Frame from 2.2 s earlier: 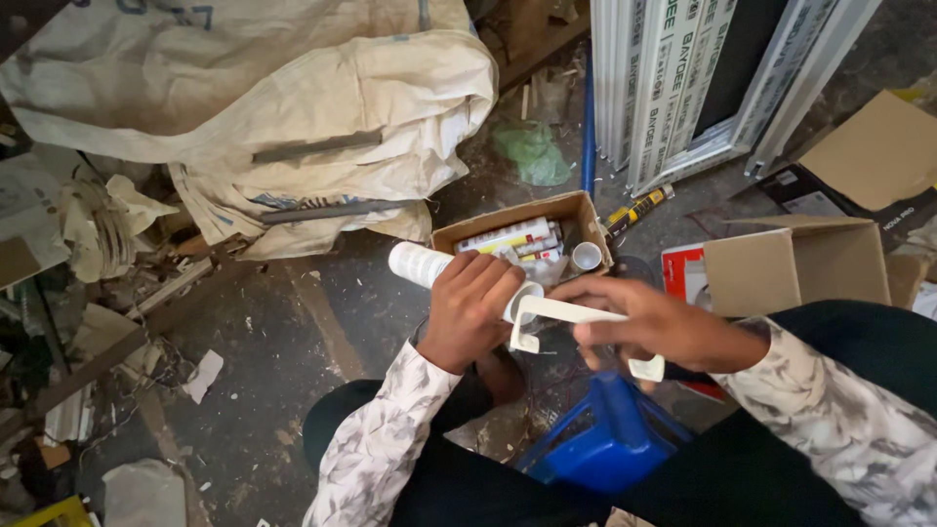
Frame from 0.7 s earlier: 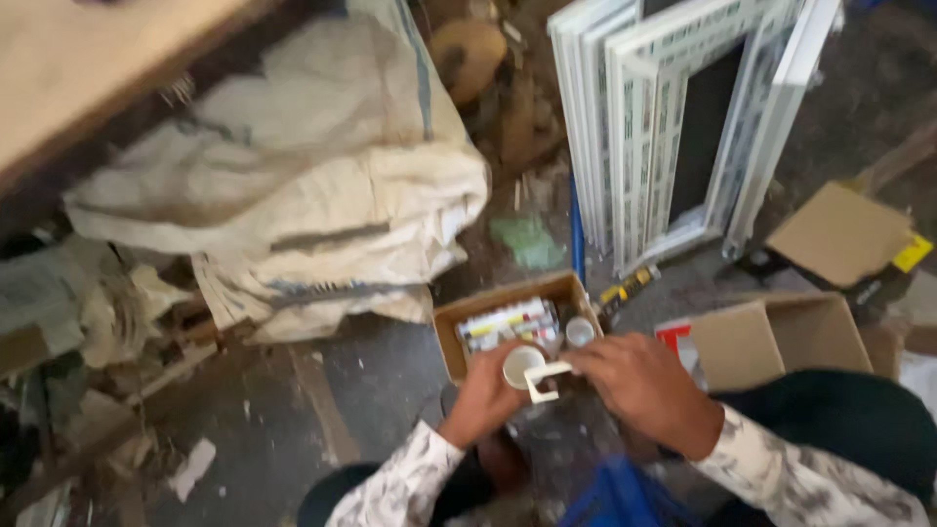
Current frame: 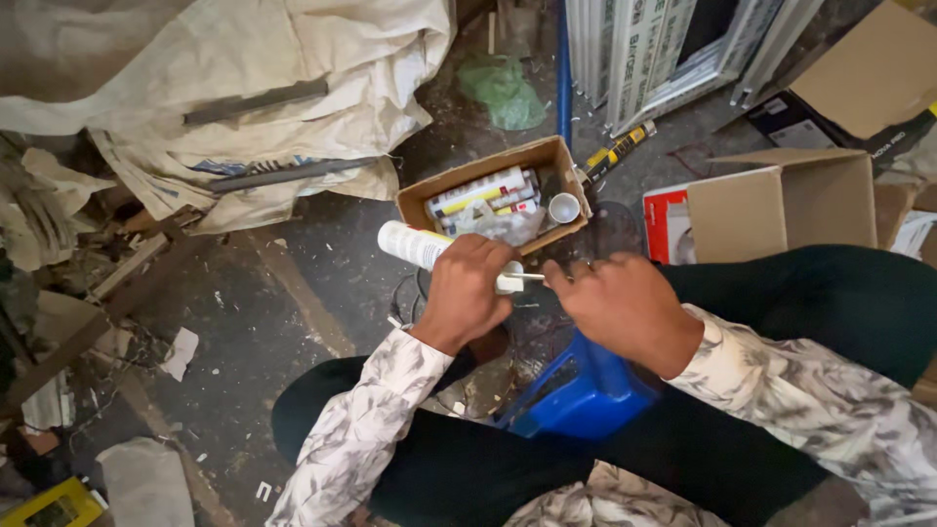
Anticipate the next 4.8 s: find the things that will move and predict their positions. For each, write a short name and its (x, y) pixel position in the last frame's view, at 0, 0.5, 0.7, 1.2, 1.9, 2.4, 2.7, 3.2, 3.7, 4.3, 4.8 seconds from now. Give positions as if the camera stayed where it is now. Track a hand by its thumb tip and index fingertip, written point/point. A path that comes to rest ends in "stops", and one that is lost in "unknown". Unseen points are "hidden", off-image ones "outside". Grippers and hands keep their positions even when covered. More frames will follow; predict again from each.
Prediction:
white sealant cartridge: (447, 256) (456, 260) (453, 260) (452, 264) (454, 242) (412, 239) (433, 262) (434, 280) (442, 283) (464, 280) (478, 248)
white window pull handle: (545, 277) (563, 287) (559, 286) (557, 278) (553, 268) (549, 236) (561, 269) (558, 280) (553, 282) (569, 274) (545, 314)
left hand: (499, 292)/(513, 263) (516, 297)/(524, 265) (517, 295)/(527, 266) (541, 285)/(525, 272) (476, 261)/(496, 209) (443, 256)/(440, 220) (458, 277)/(460, 247) (464, 293)/(458, 263) (471, 296)/(468, 269) (496, 292)/(484, 264) (488, 273)/(489, 228)
right hand: (575, 293)/(559, 266) (582, 298)/(577, 281) (577, 304)/(579, 300) (553, 311)/(555, 305) (572, 282)/(558, 261) (565, 262)/(547, 243) (563, 279)/(535, 270) (553, 286)/(537, 284) (548, 287)/(535, 287) (559, 278)/(546, 273) (545, 340)/(545, 316)

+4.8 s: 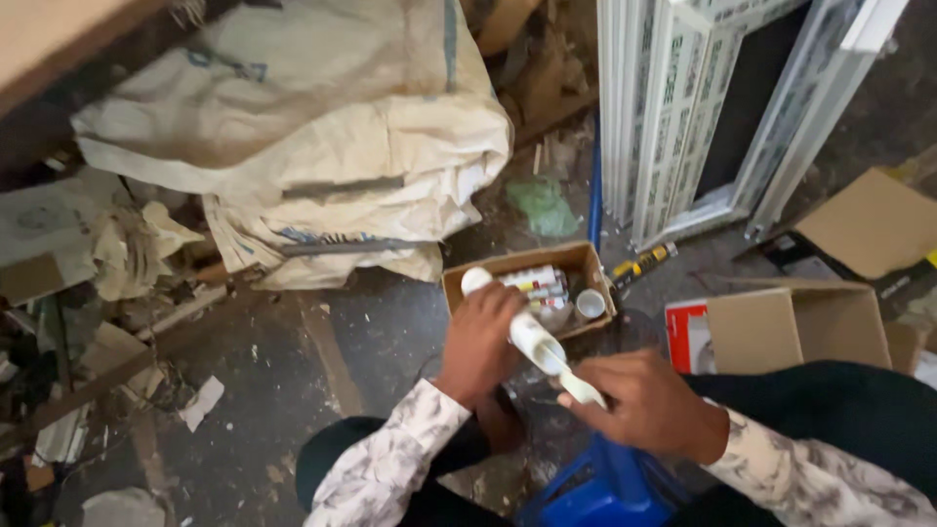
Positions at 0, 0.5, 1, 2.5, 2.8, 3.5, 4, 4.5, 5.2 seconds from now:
white sealant cartridge: (512, 319) (506, 307) (484, 273) (481, 306) (465, 297) (367, 312) (471, 324) (491, 339) (488, 337)
white window pull handle: (568, 379) (555, 380) (561, 379) (541, 398) (544, 379) (553, 372) (592, 333) (577, 347) (575, 363)
left hand: (518, 343)/(525, 302) (521, 329)/(521, 287) (483, 281)/(434, 240) (479, 276)/(477, 262) (460, 261)/(458, 247) (347, 278)/(360, 275) (506, 328)/(489, 284) (532, 344)/(513, 307) (527, 356)/(520, 327)
right hand: (567, 403)/(568, 381) (577, 470)/(587, 450) (561, 453)/(585, 438) (519, 396)/(510, 421) (522, 373)/(561, 406) (547, 396)/(546, 411) (578, 355)/(565, 359) (577, 366)/(554, 379) (570, 383)/(555, 390)

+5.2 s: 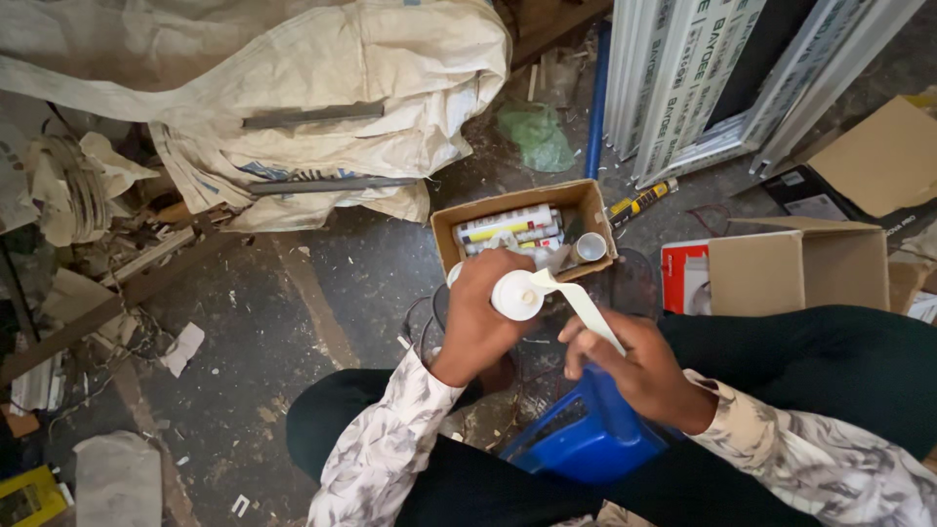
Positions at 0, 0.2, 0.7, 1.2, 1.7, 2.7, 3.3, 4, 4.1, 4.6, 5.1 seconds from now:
white sealant cartridge: (495, 287) (490, 285) (478, 292) (485, 313) (492, 313) (476, 292) (470, 290) stops
white window pull handle: (589, 313) (593, 309) (579, 306) (580, 315) (582, 311) (574, 317) (583, 302) stops
left hand: (537, 307)/(530, 276) (538, 299)/(537, 271) (547, 323)/(552, 288) (551, 339)/(554, 303) (559, 335)/(555, 307) (544, 339)/(554, 298) (542, 333)/(555, 285) (544, 330)/(549, 280) (544, 330)/(552, 276) (540, 326)/(548, 278) (538, 334)/(549, 282)
right hand: (584, 336)/(565, 341) (577, 343)/(566, 328) (568, 328)/(561, 311) (567, 338)/(560, 323) (570, 335)/(561, 321) (573, 339)/(575, 330) (575, 324)/(574, 313) (574, 323)/(563, 322) stops

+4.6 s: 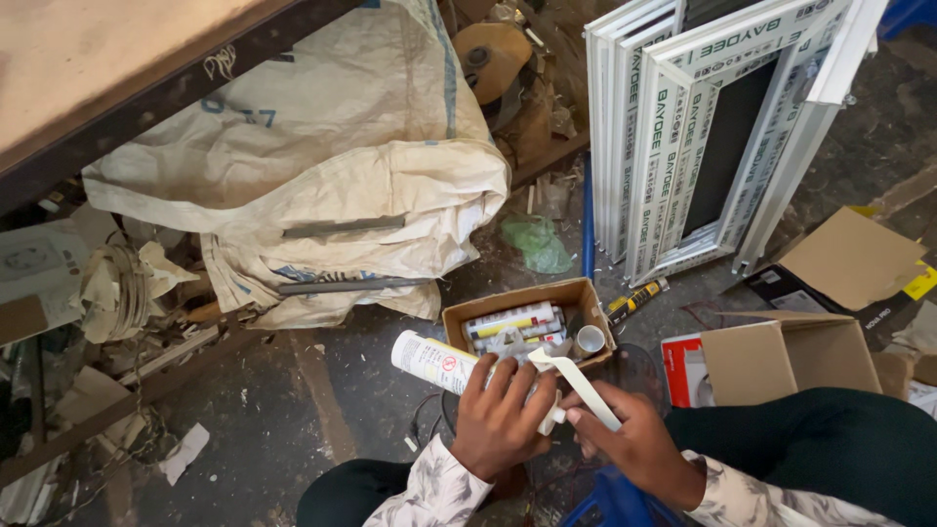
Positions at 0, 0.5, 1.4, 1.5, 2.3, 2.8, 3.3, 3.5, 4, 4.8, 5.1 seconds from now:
white sealant cartridge: (473, 379) (476, 381) (476, 383) (476, 383) (478, 383) (422, 418) (438, 396) (449, 397) (451, 379) (515, 344) (508, 342)
white window pull handle: (584, 388) (586, 394) (586, 394) (586, 395) (582, 397) (610, 365) (674, 338) (674, 343) (668, 341) (682, 339) (678, 333)
left hand: (542, 418)/(547, 371) (542, 427)/(548, 375) (542, 425)/(547, 377) (541, 430)/(547, 379) (543, 428)/(549, 381) (484, 372)/(486, 359) (485, 369)/(492, 352) (495, 371)/(495, 368) (477, 369)/(481, 368) (542, 370)/(548, 343) (607, 345)/(599, 322)
right hand: (574, 416)/(565, 410) (573, 421)/(565, 413) (574, 421)/(565, 416) (574, 422)/(566, 415) (570, 426)/(564, 419) (595, 387)/(585, 366) (662, 357)/(642, 327) (662, 359)/(641, 329) (657, 359)/(634, 329) (670, 358)/(648, 327) (664, 349)/(645, 320)

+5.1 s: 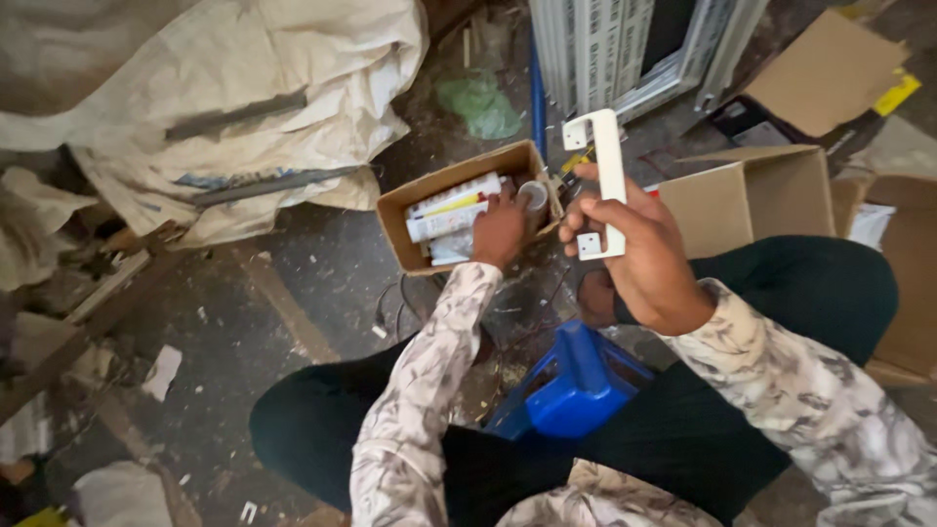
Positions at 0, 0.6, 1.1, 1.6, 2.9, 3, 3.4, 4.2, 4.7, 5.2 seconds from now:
white window pull handle: (611, 181) (570, 183) (528, 197) (520, 222) (536, 202) (539, 201) (539, 198) (528, 213) (515, 228) (522, 220)
white sealant cartridge: (530, 199) (482, 206) (495, 240) (506, 256) (530, 240) (532, 237) (529, 233) (541, 265) (526, 265) (540, 253)
left hand: (546, 205)/(537, 181) (505, 228)/(469, 218) (451, 259)/(418, 214) (448, 243)/(446, 230) (454, 240)/(464, 219) (450, 232)/(449, 213) (449, 234)/(440, 228) (443, 252)/(463, 239) (467, 281)/(462, 270) (474, 279)/(468, 270)
right hand: (593, 202)/(576, 172) (519, 243)/(546, 193) (502, 271)/(511, 194) (517, 285)/(525, 235) (544, 260)/(554, 219) (545, 259)/(558, 217) (542, 257)/(556, 215) (524, 295)/(503, 227) (538, 269)/(533, 239) (543, 263)/(543, 233)

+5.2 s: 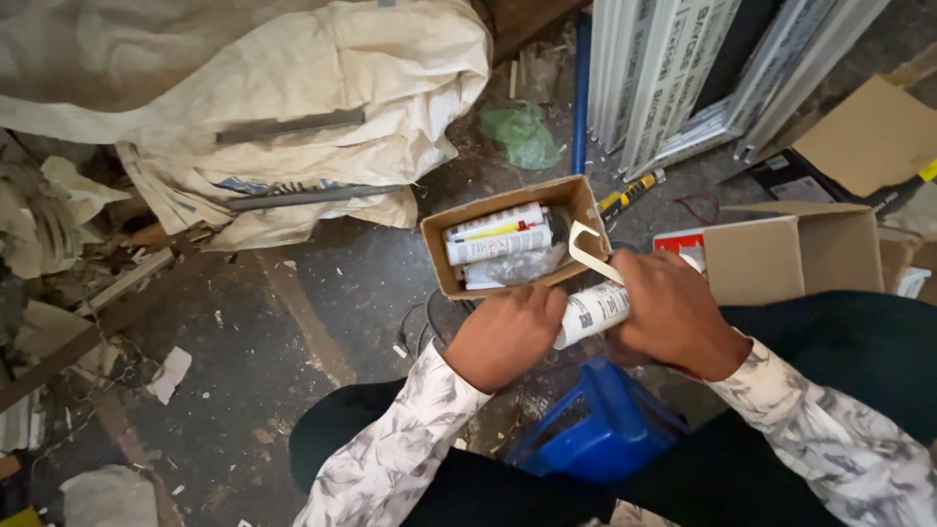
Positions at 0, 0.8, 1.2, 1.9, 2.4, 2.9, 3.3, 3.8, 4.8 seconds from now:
left hand: (549, 322)/(544, 312) (550, 301)/(538, 296) (551, 300)/(546, 289) (549, 301)/(544, 292) (549, 297)/(542, 295) (550, 298)/(548, 289) (550, 294)/(548, 285) (553, 289)/(551, 285) (549, 279)/(555, 274)
right hand: (619, 310)/(625, 281) (634, 301)/(633, 277) (638, 297)/(635, 273) (637, 304)/(630, 276) (636, 301)/(631, 277) (635, 301)/(631, 275) (635, 300)/(631, 276) (637, 298)/(634, 272) (638, 291)/(635, 264)

